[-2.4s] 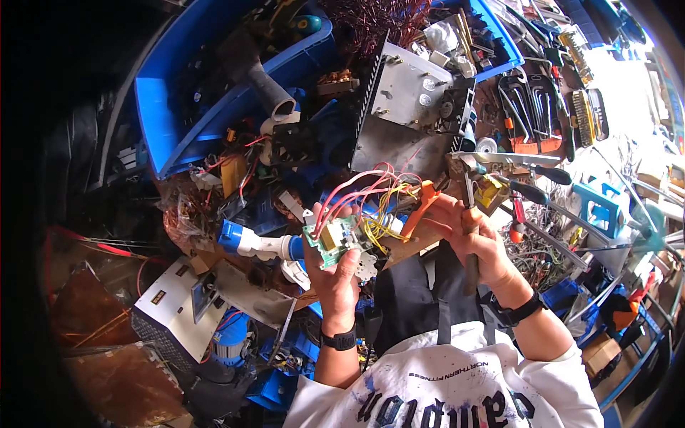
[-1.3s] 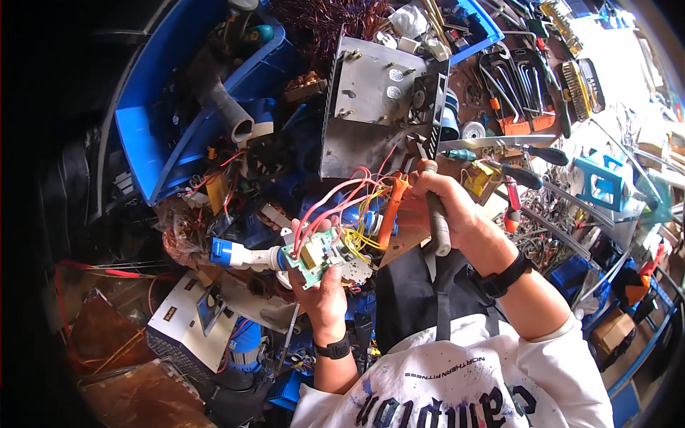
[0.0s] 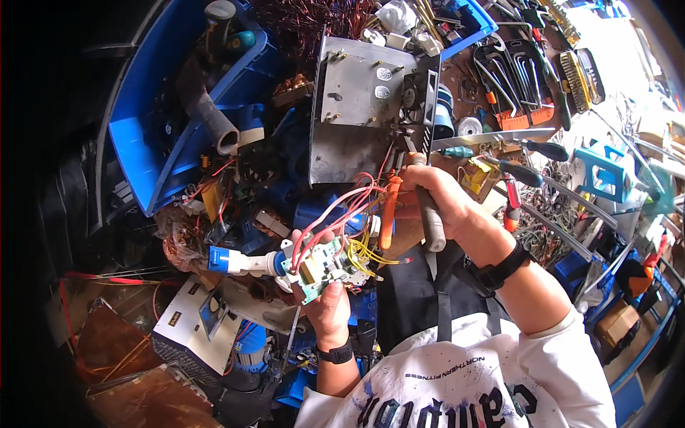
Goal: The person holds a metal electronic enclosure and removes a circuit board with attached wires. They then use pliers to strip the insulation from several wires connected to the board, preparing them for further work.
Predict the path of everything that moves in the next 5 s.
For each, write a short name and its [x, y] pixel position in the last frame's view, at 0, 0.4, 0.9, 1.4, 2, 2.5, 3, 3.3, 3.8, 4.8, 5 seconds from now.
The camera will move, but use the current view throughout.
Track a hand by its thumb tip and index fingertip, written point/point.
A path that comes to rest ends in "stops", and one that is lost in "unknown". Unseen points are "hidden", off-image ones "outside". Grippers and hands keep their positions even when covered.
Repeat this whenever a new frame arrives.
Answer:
green circuit board with red and yellow wires: [321, 266] [321, 268] [322, 267] [324, 267] [324, 264] [319, 263] [320, 264] [332, 265] stops
left hand: [337, 283]/[290, 233] [338, 284]/[292, 234] [338, 282]/[293, 232] [339, 283]/[294, 232] [340, 277]/[296, 229] [332, 281]/[296, 227] [331, 282]/[294, 226] [343, 281]/[305, 225] [353, 283]/[314, 230] stops
right hand: [401, 177]/[398, 182] [400, 178]/[399, 182] [409, 178]/[404, 180] [409, 177]/[406, 178] [410, 189]/[405, 181] [404, 192]/[397, 177] [407, 190]/[399, 179] [404, 187]/[399, 169] [401, 191]/[404, 170] [399, 193]/[399, 200] [398, 193]/[401, 200]

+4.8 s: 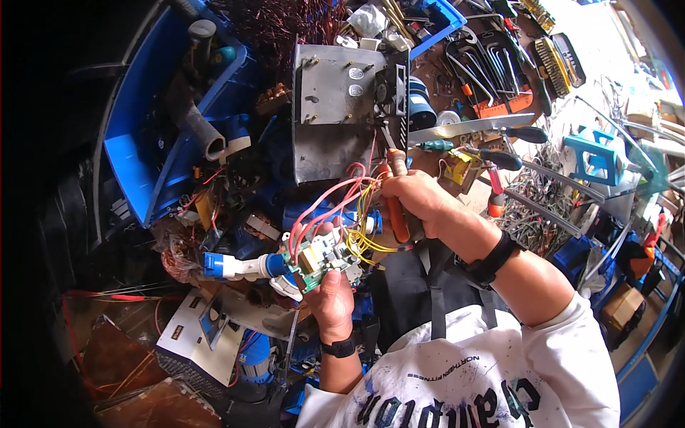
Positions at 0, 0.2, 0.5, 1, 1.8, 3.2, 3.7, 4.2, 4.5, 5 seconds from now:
green circuit board with red and yellow wires: [322, 258] [321, 258] [318, 259] [287, 281] outside outside outside hidden outside hidden
orange-handled end-cutting pliers: [392, 169] [392, 170] [389, 173] [414, 197] [550, 289] outside hidden hidden hidden hidden
left hand: [335, 271]/[297, 224] [335, 271]/[298, 225] [329, 274]/[293, 229] [297, 302]/[265, 251] outside/[153, 405] outside unknown
right hand: [379, 187]/[381, 194] [379, 188]/[383, 194] [374, 192]/[376, 194] [407, 226]/[400, 214] [525, 359]/[493, 289] outside/[507, 413] unknown

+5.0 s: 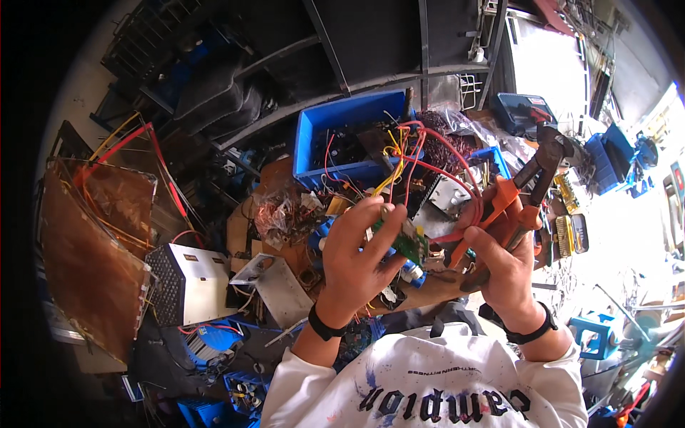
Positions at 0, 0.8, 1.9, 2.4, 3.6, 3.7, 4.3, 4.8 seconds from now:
green circuit board with red and yellow wires: [407, 238] [415, 238] [422, 211] [422, 228] [394, 298] [397, 305] [399, 368] [387, 307]
orange-handled end-cutting pliers: [519, 201] [509, 176] [530, 181] [513, 217] [444, 262] [444, 266] [429, 332] [435, 275]
left hand: [400, 249]/[404, 207] [413, 254]/[394, 196] [393, 213]/[428, 196] [404, 234]/[422, 204] [351, 313]/[366, 272] [350, 320]/[369, 278] [367, 392]/[363, 350] [355, 330]/[349, 291]
right hand: [470, 230]/[482, 191] [480, 199]/[480, 175] [481, 209]/[485, 169] [462, 247]/[467, 223] [444, 294]/[440, 258] [444, 298]/[439, 260] [436, 356]/[427, 326] [432, 305]/[427, 277]

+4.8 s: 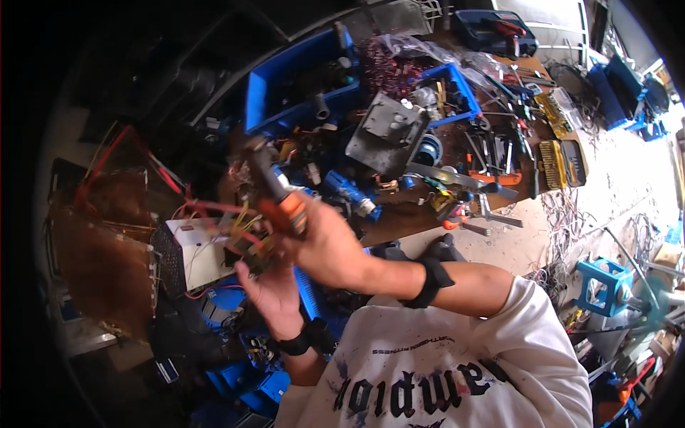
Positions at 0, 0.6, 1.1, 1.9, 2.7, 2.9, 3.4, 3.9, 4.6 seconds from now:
green circuit board with red and yellow wires: [255, 242] [215, 213] [183, 204] [186, 228] [198, 222] [196, 219] [201, 216] [205, 219] [216, 191]
orange-handled end-cutting pliers: [284, 207] [253, 163] [256, 162] [289, 180] [258, 187] [272, 186] [283, 164] [274, 165] [258, 117]
left hand: [235, 264]/[245, 230] [200, 223]/[219, 183] [172, 222]/[185, 173] [167, 243]/[191, 175] [188, 230]/[200, 183] [187, 229]/[202, 182] [189, 229]/[204, 165] [193, 234]/[210, 167] [228, 221]/[218, 172]
right hand: [280, 238]/[277, 209] [236, 196]/[243, 173] [248, 200]/[248, 169] [288, 221]/[283, 185] [261, 228]/[255, 189] [273, 225]/[271, 193] [283, 208]/[278, 163] [273, 208]/[267, 165] [261, 140]/[264, 105]

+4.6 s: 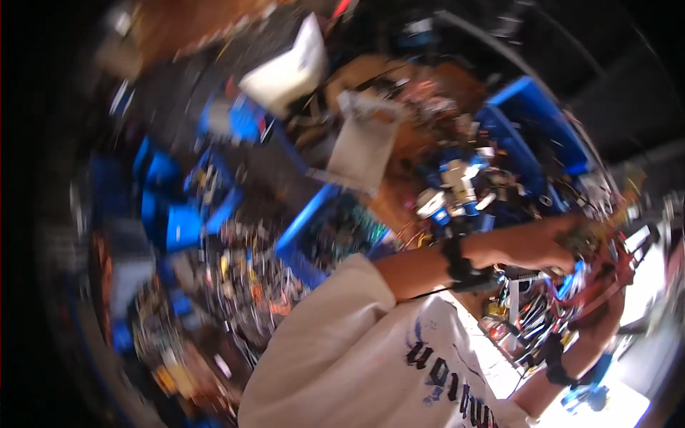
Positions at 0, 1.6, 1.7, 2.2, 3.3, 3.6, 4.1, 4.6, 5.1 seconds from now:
green circuit board with red and yellow wires: [584, 239] [539, 214] [543, 216] [568, 223] [573, 269] [576, 279] [564, 292] [598, 256] [607, 258]
orange-handled end-cutting pliers: [619, 262] [598, 212] [597, 213] [604, 229] [614, 302] [602, 316] [608, 329] [631, 298] [636, 283]
left hand: [571, 270]/[595, 235] [529, 251]/[534, 204] [531, 250]/[537, 206] [547, 252]/[549, 214] [570, 265]/[592, 241] [574, 270]/[600, 251] [562, 272]/[586, 277] [589, 270]/[609, 250] [588, 257]/[623, 258]
right hand: [613, 283]/[619, 255] [589, 229]/[588, 202] [589, 228]/[589, 204] [596, 239]/[600, 219] [598, 311]/[609, 286] [587, 331]/[595, 311] [592, 334]/[602, 316] [617, 298]/[621, 279] [627, 279]/[628, 264]

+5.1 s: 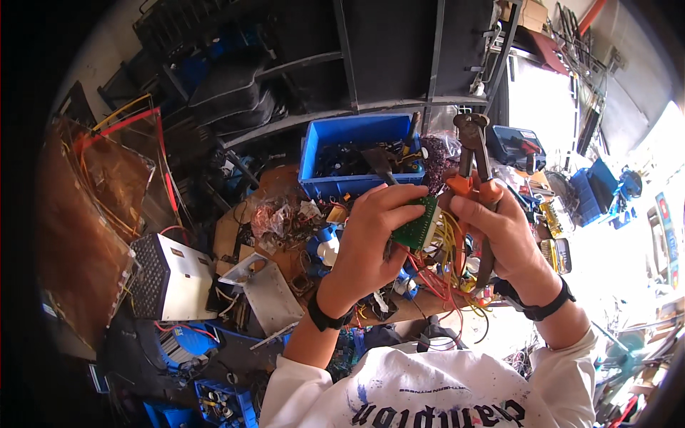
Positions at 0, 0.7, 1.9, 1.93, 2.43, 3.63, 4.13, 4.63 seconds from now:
green circuit board with red and yellow wires: [414, 223] [428, 218] [422, 228] [422, 229] [415, 220] [405, 217] [389, 208] [387, 219]
orange-handled end-cutting pliers: [474, 186] [484, 184] [480, 196] [480, 196] [477, 188] [476, 199] [482, 220] [487, 199]
left hand: [408, 238]/[421, 207] [420, 230]/[434, 201] [422, 244]/[419, 215] [423, 244]/[418, 214] [430, 238]/[416, 199] [412, 231]/[406, 200] [397, 220]/[396, 185] [390, 224]/[403, 204]
right hand: [453, 206]/[448, 188] [453, 209]/[456, 177] [451, 223]/[452, 180] [451, 222]/[452, 179] [447, 214]/[447, 175] [440, 225]/[444, 181] [460, 241]/[453, 207] [473, 204]/[469, 205]

